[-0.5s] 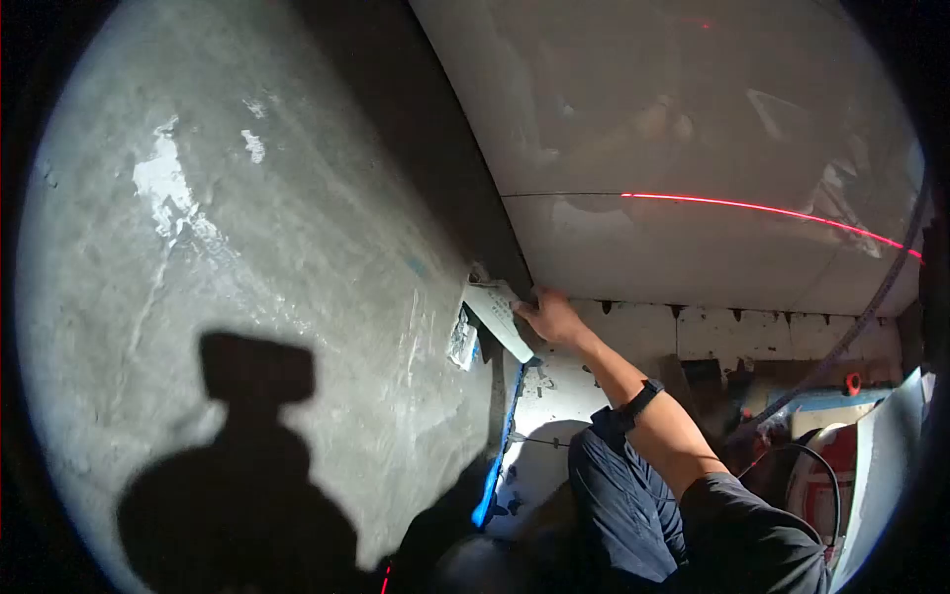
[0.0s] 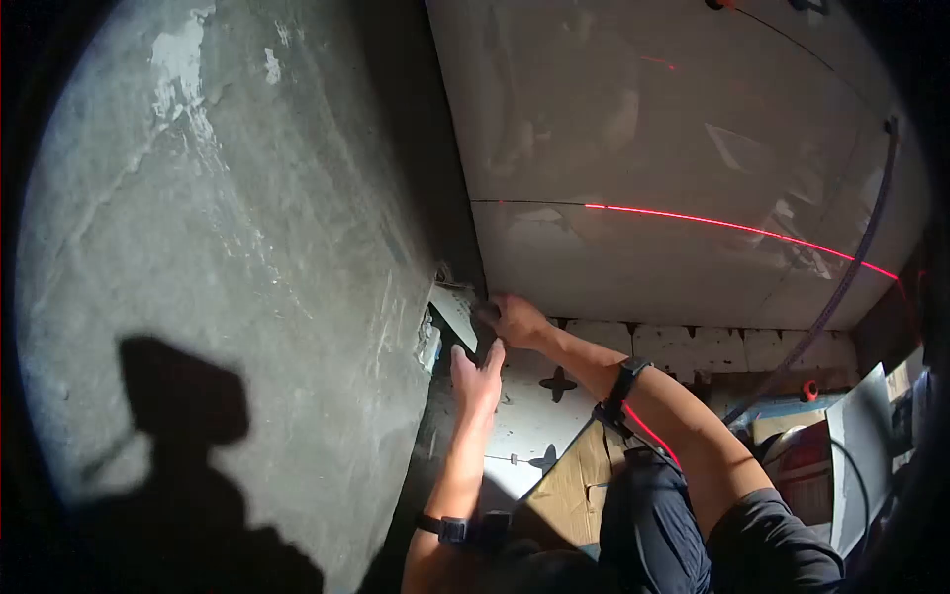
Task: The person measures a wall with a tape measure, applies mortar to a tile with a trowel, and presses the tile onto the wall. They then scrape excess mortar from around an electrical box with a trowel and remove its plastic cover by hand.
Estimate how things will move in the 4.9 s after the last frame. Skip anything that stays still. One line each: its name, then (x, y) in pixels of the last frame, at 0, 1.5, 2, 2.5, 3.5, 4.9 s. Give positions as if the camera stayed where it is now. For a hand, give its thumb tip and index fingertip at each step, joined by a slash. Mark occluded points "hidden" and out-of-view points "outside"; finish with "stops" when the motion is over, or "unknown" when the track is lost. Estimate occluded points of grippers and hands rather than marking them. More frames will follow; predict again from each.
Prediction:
left hand: (498, 344)/(469, 344) (475, 347)/(473, 335) (478, 348)/(474, 340) (482, 347)/(481, 340) (467, 348)/(466, 351) (463, 362)/(458, 355)
right hand: (479, 315)/(493, 309) (877, 356)/(881, 336) (480, 296)/(479, 276) (463, 282)/(466, 278) (468, 275)/(474, 275) (455, 284)/(458, 283)

